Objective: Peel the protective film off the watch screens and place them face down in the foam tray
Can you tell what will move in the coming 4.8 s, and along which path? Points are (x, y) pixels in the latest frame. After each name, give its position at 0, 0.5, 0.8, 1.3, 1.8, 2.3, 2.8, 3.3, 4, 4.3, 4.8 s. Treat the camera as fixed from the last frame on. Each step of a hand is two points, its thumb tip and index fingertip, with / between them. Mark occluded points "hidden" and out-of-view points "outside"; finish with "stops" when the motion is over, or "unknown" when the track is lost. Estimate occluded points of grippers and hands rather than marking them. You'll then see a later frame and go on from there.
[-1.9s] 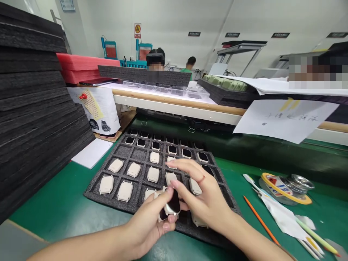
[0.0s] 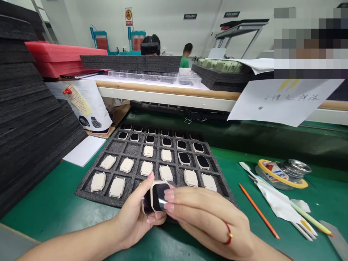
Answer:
cream smartwatch body: (160, 196) (160, 200) (163, 199) (151, 152) (132, 148) stops
cream smartwatch body: (147, 204) (149, 205) (149, 206) (152, 195) (161, 202) (159, 193) (161, 193) (163, 197) (162, 195) (165, 200) (161, 193)
left hand: (157, 172)/(167, 194) (160, 177)/(168, 200) (156, 172)/(170, 202) (173, 193)/(162, 197) (165, 180)/(172, 199) (155, 171)/(168, 184) (158, 171)/(169, 188) (158, 171)/(178, 188) (157, 172)/(170, 193) (160, 176)/(169, 192) (157, 170)/(166, 181)
right hand: (176, 211)/(166, 205) (158, 222)/(156, 189) (158, 217)/(160, 180) (149, 159)/(148, 146) (138, 153)/(134, 146) (161, 202)/(166, 202) (165, 196)/(169, 200) (197, 169)/(200, 163) (169, 218)/(161, 207) (155, 215)/(157, 180) (161, 207)/(158, 175)

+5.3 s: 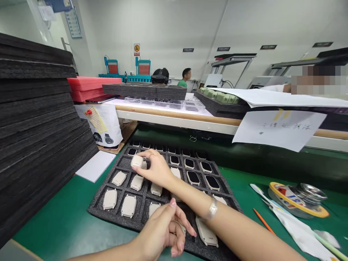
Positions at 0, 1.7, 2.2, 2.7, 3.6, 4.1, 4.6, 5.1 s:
cream smartwatch body: (193, 178) (217, 176) (205, 156) (205, 167) (204, 216) (203, 217) (203, 220) (193, 219)
cream smartwatch body: (213, 183) (214, 177) (204, 158) (203, 168) (198, 214) (197, 213) (196, 216) (186, 216)
cream smartwatch body: (206, 167) hidden (201, 160) (188, 156) (190, 211) (189, 211) (188, 214) (179, 215)
cream smartwatch body: (189, 163) (189, 163) (189, 163) (184, 157) (174, 209) (174, 211) (175, 214) (167, 217)
right hand: (134, 168)/(136, 156) (212, 180)/(207, 169) (198, 160)/(198, 155) (183, 160)/(185, 153) (173, 227)/(181, 177) (175, 227)/(183, 175) (178, 235)/(184, 177) outside/(180, 185)

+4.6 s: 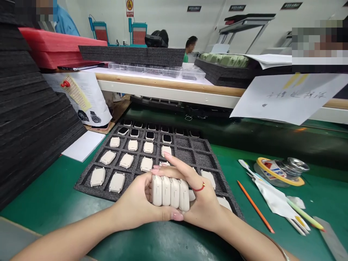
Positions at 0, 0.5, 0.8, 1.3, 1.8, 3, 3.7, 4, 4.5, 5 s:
cream smartwatch body: (184, 195) (175, 194) (179, 201) (184, 193) (185, 193) (177, 200) (182, 192) (168, 184) (165, 188) (164, 192)
cream smartwatch body: (175, 193) (167, 193) (171, 200) (175, 191) (176, 192) (168, 199) (173, 191) (159, 188) (154, 191) (149, 195)
cream smartwatch body: (166, 191) (158, 192) (163, 202) (166, 190) (167, 190) (159, 201) (164, 189) (153, 190) (147, 193) (143, 196)
cream smartwatch body: (157, 190) (150, 193) (154, 204) (157, 190) (159, 187) (150, 202) (155, 188) (146, 191) (141, 194) (138, 198)
left hand: (186, 218)/(180, 191) (184, 215)/(175, 184) (181, 210)/(184, 189) (188, 217)/(182, 186) (167, 190)/(170, 185) (180, 214)/(177, 185) (187, 238)/(154, 148) (165, 173)/(173, 179) (157, 176)/(168, 173) (153, 175)/(173, 181)
right hand: (158, 209)/(168, 153) (154, 238)/(161, 162) (164, 197)/(154, 157) (155, 206)/(174, 144) (158, 205)/(173, 145) (190, 171)/(176, 142) (152, 208)/(172, 142) (157, 204)/(155, 159) (197, 167)/(198, 169) (159, 213)/(161, 170)

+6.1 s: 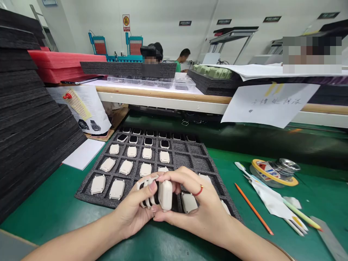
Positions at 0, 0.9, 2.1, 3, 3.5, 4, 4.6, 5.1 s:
cream smartwatch body: (166, 195) (182, 157) stops
cream smartwatch body: (153, 191) (149, 183) (160, 198) (157, 197) (161, 197) (202, 156) (203, 163) (203, 163)
cream smartwatch body: (148, 194) (145, 192) (149, 201) (146, 199) (147, 200) (150, 190) (158, 195) (163, 199)
cream smartwatch body: (142, 197) (140, 196) (142, 204) (141, 203) (142, 205) (144, 201) (144, 201) (147, 205)
left hand: (158, 181)/(162, 181) (149, 169)/(160, 174) (158, 175)/(171, 189) (155, 174)/(167, 191) (155, 175)/(164, 192) (155, 176)/(160, 181) (155, 173)/(159, 189) (156, 176)/(165, 192)
right hand: (156, 213)/(157, 177) (183, 157)/(179, 151) (201, 154)/(202, 159) (156, 220)/(153, 190) (161, 209)/(156, 182) (199, 161)/(199, 152) (155, 218)/(163, 203) (168, 191)/(170, 197)

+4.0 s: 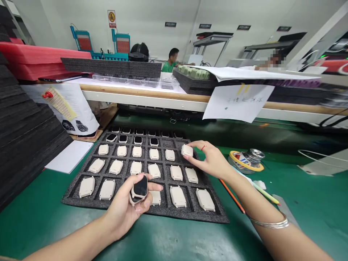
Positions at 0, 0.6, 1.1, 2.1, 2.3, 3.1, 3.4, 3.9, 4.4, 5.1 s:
cream smartwatch body: (187, 151) (188, 158) stops
cream smartwatch body: (140, 186) (146, 190) (151, 192) (147, 194) (146, 192) (149, 194) (149, 193) (176, 139) (180, 144) (180, 144)
cream smartwatch body: (135, 198) (134, 197) (137, 201) (133, 197) (130, 196) (134, 199) (133, 197) (134, 185) (144, 197) (148, 190)
left hand: (145, 173)/(149, 178) (143, 170)/(148, 185) (145, 173)/(154, 187) (146, 171)/(159, 183) (144, 170)/(159, 182) (146, 174)/(155, 189) (144, 171)/(152, 186) (152, 175)/(147, 183) (151, 173)/(154, 190) (146, 169)/(163, 185)
right hand: (185, 156)/(185, 148) (145, 212)/(152, 197) (156, 185)/(158, 191) (171, 186)/(164, 164) (174, 167)/(167, 152) (144, 216)/(142, 178) (151, 204)/(146, 176) (174, 145)/(173, 133) (159, 165)/(158, 162) (171, 164)/(174, 172)

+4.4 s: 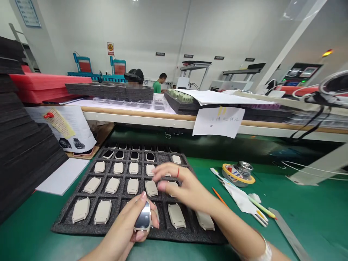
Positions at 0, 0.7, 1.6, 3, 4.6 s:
cream smartwatch body: (143, 216) (147, 210) (142, 205) (163, 157) (160, 159)
left hand: (148, 191)/(152, 209) (144, 187)/(161, 204) (140, 183)/(155, 199) (165, 217)/(162, 223) (167, 241)/(166, 230)
right hand: (157, 182)/(155, 179) (167, 181)/(171, 189) (168, 221)/(150, 219) (157, 154)/(156, 149) (104, 153)/(108, 150)

